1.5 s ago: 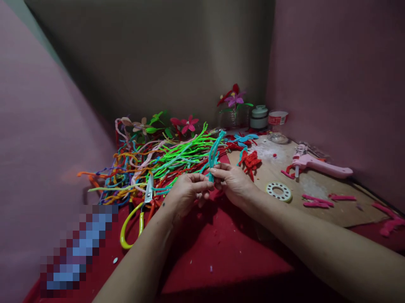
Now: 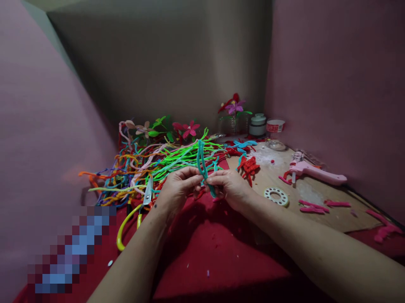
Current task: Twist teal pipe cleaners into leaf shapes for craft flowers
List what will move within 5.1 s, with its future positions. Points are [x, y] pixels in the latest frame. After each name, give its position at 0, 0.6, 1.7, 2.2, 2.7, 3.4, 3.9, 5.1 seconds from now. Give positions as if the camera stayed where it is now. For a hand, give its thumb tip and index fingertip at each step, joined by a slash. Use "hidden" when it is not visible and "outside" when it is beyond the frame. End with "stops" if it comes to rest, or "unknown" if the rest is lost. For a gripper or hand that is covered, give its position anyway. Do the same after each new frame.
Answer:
teal pipe cleaner leaf: [205, 175] [209, 181] [200, 185] [201, 179] stops
left hand: [204, 177]/[202, 177] [203, 185]/[205, 189] [202, 185]/[204, 180] [201, 186]/[196, 191] [199, 176]/[196, 182] [205, 185]/[200, 191] [195, 178]/[194, 183] [201, 183]/[201, 183]
right hand: [207, 182]/[209, 183] [208, 188]/[210, 192] [205, 187]/[208, 190] [202, 190]/[206, 196] [202, 187]/[206, 192] [205, 187]/[205, 193] [206, 189]/[208, 185] [207, 180]/[207, 178]

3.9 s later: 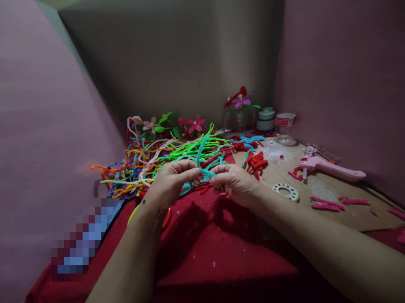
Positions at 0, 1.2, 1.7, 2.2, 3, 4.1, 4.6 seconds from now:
teal pipe cleaner leaf: [204, 172] [206, 171] [209, 173] [205, 182] [206, 177] [209, 179] [211, 179]
left hand: [201, 171]/[200, 177] [207, 176]/[207, 177] [214, 178]/[211, 181] [206, 189]/[203, 192] [207, 177]/[203, 182] [211, 172]/[208, 176] [210, 171]/[207, 174]
right hand: [211, 183]/[214, 178] [213, 173]/[213, 171] [218, 179]/[219, 175] [212, 182]/[209, 181] [211, 177]/[211, 182] [213, 174]/[213, 180] [207, 182]/[209, 188]

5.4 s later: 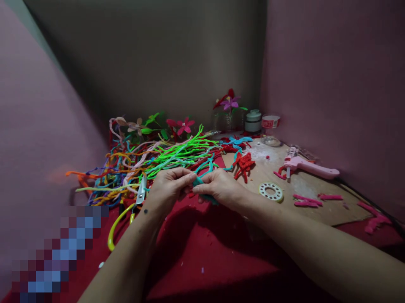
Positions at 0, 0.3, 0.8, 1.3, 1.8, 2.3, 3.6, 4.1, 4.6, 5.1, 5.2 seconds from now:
teal pipe cleaner leaf: [199, 182] [196, 182] [199, 183] [200, 182] [200, 183] [200, 190] [205, 175] [205, 173] [205, 174] [209, 173] [209, 171]
left hand: [197, 175]/[195, 180] [194, 174]/[192, 180] [196, 176]/[194, 183] [195, 177]/[195, 183] [199, 178]/[192, 182] [199, 177]/[195, 181] [206, 182]/[205, 190] [207, 179]/[201, 189] [205, 180]/[201, 191] [201, 186]/[209, 176] [202, 187]/[212, 179]
right hand: [193, 188]/[197, 197] [193, 188]/[196, 194] [196, 191]/[200, 196] [197, 192]/[200, 196] [199, 192]/[201, 197] [195, 182]/[193, 188] [205, 168]/[210, 172] [208, 164]/[210, 170] [203, 167]/[205, 173] [209, 163]/[212, 168] [209, 164]/[213, 169]

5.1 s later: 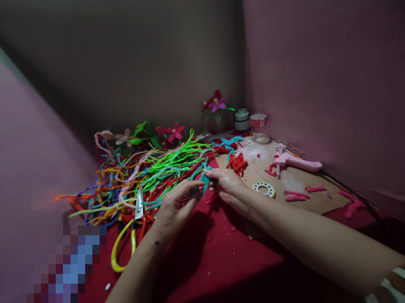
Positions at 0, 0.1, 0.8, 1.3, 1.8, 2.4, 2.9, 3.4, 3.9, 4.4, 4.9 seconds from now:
teal pipe cleaner leaf: [205, 181] [205, 180] [201, 193] [203, 195] [201, 191] [199, 191] [198, 188] [201, 191] stops
left hand: [199, 195]/[205, 184] [199, 196]/[208, 188] [195, 194]/[196, 195] [193, 200]/[199, 197] [197, 202]/[202, 184] [199, 194]/[190, 179] [203, 195]/[200, 184] [200, 203]/[201, 179] [199, 194]/[201, 189] [199, 189]/[199, 196] [201, 190]/[199, 194]
right hand: [204, 171]/[207, 175] [204, 172]/[208, 176] [196, 184]/[201, 189] [197, 188]/[204, 194] [200, 189]/[202, 196] [196, 185]/[200, 189] [196, 183]/[200, 187] [198, 181]/[203, 182] [197, 181]/[200, 185] stops

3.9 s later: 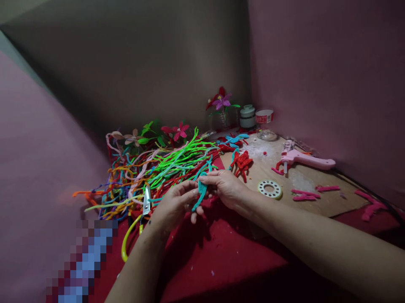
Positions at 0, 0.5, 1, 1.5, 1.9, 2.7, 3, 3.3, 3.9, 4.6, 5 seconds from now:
teal pipe cleaner leaf: [202, 188] [202, 189] [202, 190] [197, 177] [194, 175] [197, 175] [197, 175] [200, 175] [204, 182] [201, 188] [200, 185]
left hand: [202, 192]/[204, 188] [202, 188]/[202, 194] [204, 188]/[202, 192] [199, 183]/[197, 184] [195, 182]/[192, 184] [198, 184]/[195, 183] [198, 185]/[195, 184] [200, 186]/[198, 183] [200, 183]/[200, 179] [195, 189]/[192, 190] [204, 189]/[202, 192]
right hand: [200, 179]/[203, 183] [197, 180]/[203, 187] [200, 180]/[204, 185] [195, 190]/[199, 193] [197, 182]/[201, 182] [199, 178]/[208, 179] [202, 179]/[207, 180] [200, 182]/[205, 184] [202, 172]/[204, 179] [198, 178]/[199, 183] [198, 181]/[200, 182]

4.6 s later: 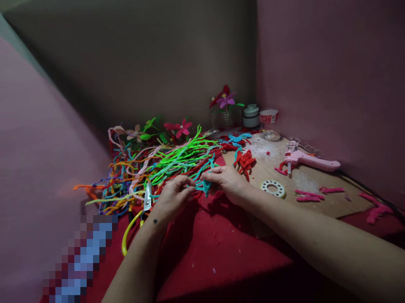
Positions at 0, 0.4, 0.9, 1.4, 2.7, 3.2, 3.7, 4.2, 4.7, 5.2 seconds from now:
teal pipe cleaner leaf: [204, 185] [203, 182] [206, 183] [205, 184] [203, 184] [199, 175] stops
left hand: [197, 187]/[194, 187] [207, 186]/[205, 189] [208, 190]/[203, 198] [207, 191]/[204, 197] [204, 192]/[201, 197] [201, 184]/[200, 187] [199, 183]/[198, 183] [198, 187]/[201, 188] [201, 181]/[200, 183] [206, 181]/[205, 181]
right hand: [201, 175]/[202, 180] [201, 178]/[203, 179] [205, 176]/[212, 178] [204, 176]/[210, 179] [204, 178]/[209, 181] [201, 177]/[206, 185] [201, 180]/[205, 184] [200, 184]/[205, 190] [205, 183]/[211, 194] [206, 182]/[205, 185]

